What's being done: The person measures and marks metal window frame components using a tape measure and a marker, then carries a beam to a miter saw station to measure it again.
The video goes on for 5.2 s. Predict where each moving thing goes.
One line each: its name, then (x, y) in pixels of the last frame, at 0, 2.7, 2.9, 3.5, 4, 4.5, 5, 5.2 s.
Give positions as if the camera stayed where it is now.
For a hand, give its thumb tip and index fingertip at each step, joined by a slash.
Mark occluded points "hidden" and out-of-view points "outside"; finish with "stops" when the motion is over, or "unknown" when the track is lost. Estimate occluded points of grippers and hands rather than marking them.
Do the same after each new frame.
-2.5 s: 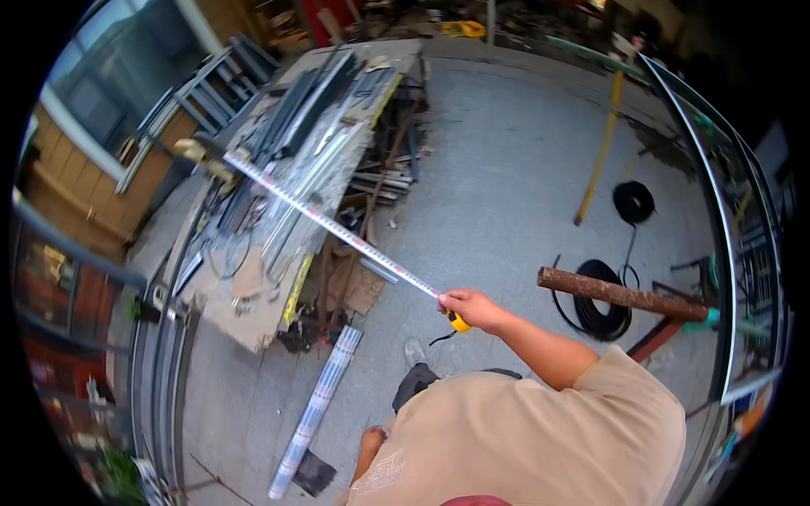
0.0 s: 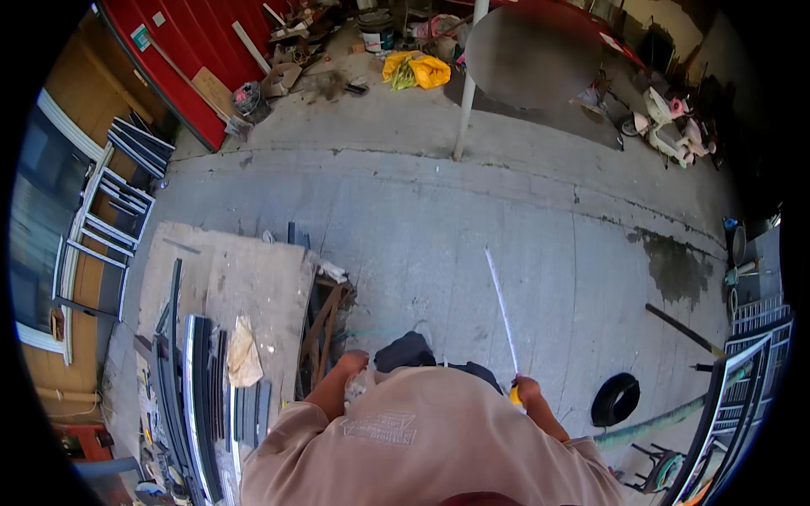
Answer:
yellow tape measure: (515, 395) (284, 113) (273, 120) (200, 140) (156, 188) (120, 251) (108, 303) (108, 317)
right hand: (519, 376)/(514, 382) (274, 116)/(281, 120) (264, 124)/(271, 125) (195, 147)/(199, 147) (155, 192)/(159, 189) (119, 260)/(121, 255) (110, 312)/(111, 308) (110, 326)/(111, 321)

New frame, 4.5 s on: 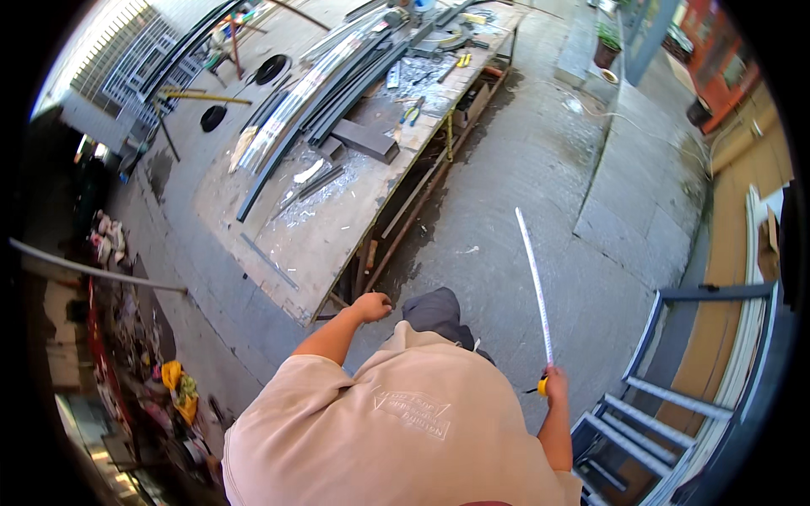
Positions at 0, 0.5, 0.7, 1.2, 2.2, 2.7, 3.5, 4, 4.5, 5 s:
yellow tape measure: (544, 385) (567, 266) (564, 233) (564, 141) (509, 7) outside outside outside stops
left hand: (391, 312)/(388, 307) (464, 205)/(461, 203) (483, 147)/(483, 152) (407, 111)/(414, 113) (332, 141)/(337, 140) (334, 142)/(338, 142) (341, 133)/(349, 132) (340, 138)/(348, 136) stops
right hand: (550, 366)/(544, 376) (563, 247)/(559, 257) (556, 215)/(555, 227) (552, 133)/(556, 140) (496, 2)/(504, 4) outside outside stops

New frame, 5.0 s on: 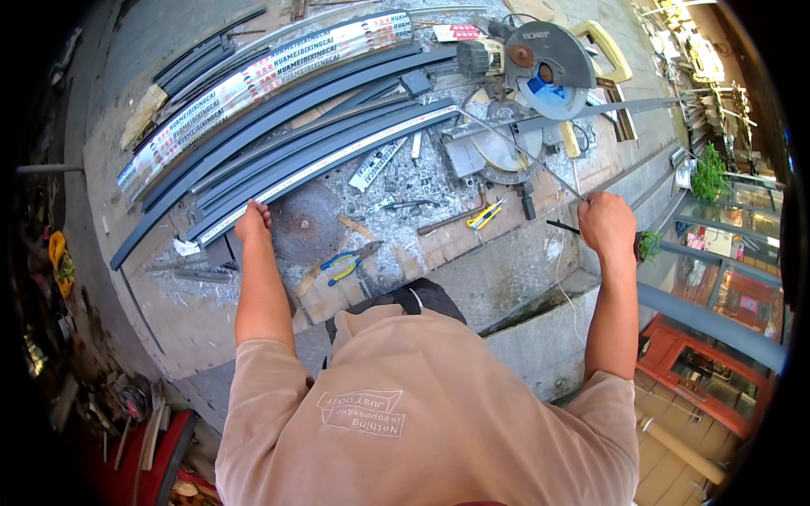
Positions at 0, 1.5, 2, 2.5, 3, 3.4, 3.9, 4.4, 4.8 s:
yellow tape measure: (592, 223) (592, 231) (583, 238) (581, 236) (580, 221) (576, 218) (574, 217) (581, 220) (581, 225)
right hand: (589, 205)/(594, 213) (588, 202)/(595, 207) (583, 211)/(588, 219) (583, 208)/(588, 215) (580, 197)/(585, 203) stops

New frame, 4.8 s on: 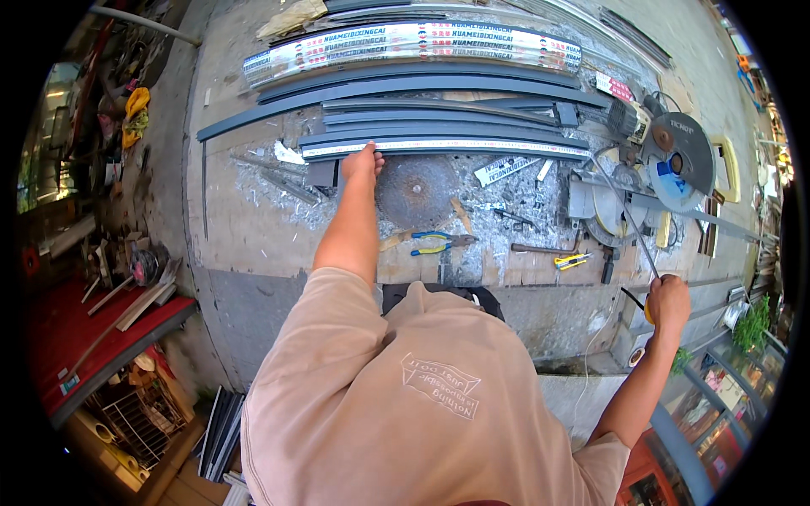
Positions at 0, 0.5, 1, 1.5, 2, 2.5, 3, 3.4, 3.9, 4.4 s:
yellow tape measure: (651, 307) (645, 307) (651, 315) (643, 327) (633, 337) (565, 343) (565, 355) (603, 393) outside outside
short dark gray metal beam: (449, 149) (449, 149) (449, 149) (449, 149) (449, 149) (449, 149) (438, 137) (440, 139) (446, 119) (569, 229)
left hand: (372, 143)/(375, 151) (365, 143)/(366, 149) (365, 127)/(374, 134) (375, 119)/(385, 125) (373, 121)/(382, 127) (428, 174)/(430, 179) (300, 145)/(306, 149) (265, 170)/(293, 145) (128, 242)/(150, 158) unknown
right hand: (660, 281)/(661, 290) (657, 281)/(657, 289) (664, 289)/(662, 298) (655, 302)/(653, 311) (644, 310)/(641, 317) (563, 316)/(558, 322) (567, 327)/(559, 335) (645, 384)/(620, 384) unknown

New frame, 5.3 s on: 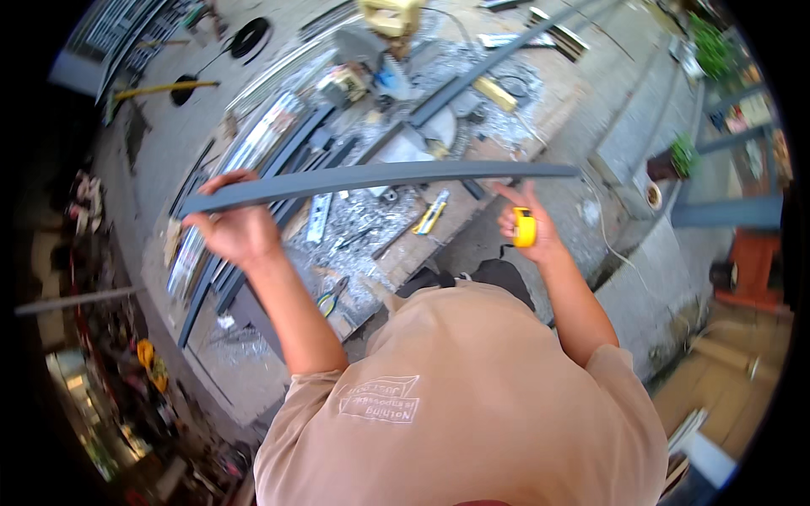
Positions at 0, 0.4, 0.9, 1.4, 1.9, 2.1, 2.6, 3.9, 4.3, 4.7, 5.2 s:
yellow tape measure: (524, 226) (559, 195) (575, 160) (562, 145) (530, 158) (505, 157) (495, 128) (548, 117) (558, 135) (520, 167) (464, 178)
short dark gray metal beam: (383, 175) (432, 172) (482, 148) (469, 160) (451, 203) (427, 196) (381, 253) (385, 228) (395, 193) (392, 173) (373, 173)
long dark gray metal beam: (504, 53) (504, 53) (504, 53) (504, 53) (504, 53) (504, 53) (504, 53) (562, 55) (550, 54) stops
left hand: (180, 221)/(202, 200) (290, 194)/(313, 167) (418, 141)/(413, 132) (297, 249)/(310, 225) (289, 365)/(285, 350) (292, 332)/(294, 310) (305, 342)/(311, 319) (315, 296)/(329, 281) (333, 248)/(348, 232) (346, 206)/(358, 209) (444, 185)/(438, 182)
right hand: (532, 182)/(495, 190) (566, 160)/(560, 186) (577, 128)/(575, 152) (562, 113)/(558, 134) (512, 138)/(493, 138) (482, 135)/(471, 139) (475, 108)/(480, 120) (542, 94)/(539, 103) (542, 118)/(544, 130) (490, 163)/(497, 174) (426, 183)/(426, 181)

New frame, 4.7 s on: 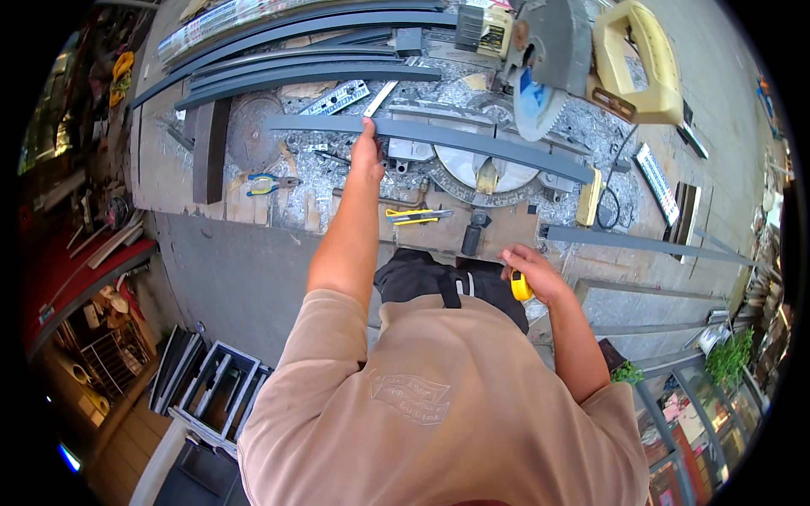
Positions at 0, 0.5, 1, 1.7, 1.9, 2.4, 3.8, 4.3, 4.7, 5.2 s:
yellow tape measure: (520, 285) (471, 243) (488, 235) (494, 177) (495, 171) (492, 171) (528, 157) (527, 157) (525, 153) (518, 151)
short dark gray metal beam: (435, 134) (413, 130) (413, 130) (379, 124) (375, 122) (373, 119) (385, 137) (399, 135) (404, 135) (412, 136)
yellow utility knife: (416, 216) (416, 216) (416, 216) (416, 216) (416, 216) (416, 216) (416, 216) (416, 216) (416, 216) (442, 212)
left hand: (364, 119)/(374, 127) (451, 223)/(451, 213) (375, 188)/(374, 173) (321, 116)/(335, 106) (331, 108)/(335, 101) (329, 111)/(337, 104) (253, 137)/(264, 128) (251, 138)/(272, 126) (380, 187)/(375, 177) (445, 222)/(441, 205)
right hand: (507, 251)/(502, 260) (435, 214)/(446, 193) (459, 218)/(458, 212) (474, 147)/(485, 164) (476, 142)/(487, 159) (474, 142)/(485, 160) (514, 148)/(532, 157) (513, 149)/(529, 155) (511, 146)/(525, 151) (509, 145)/(521, 149)

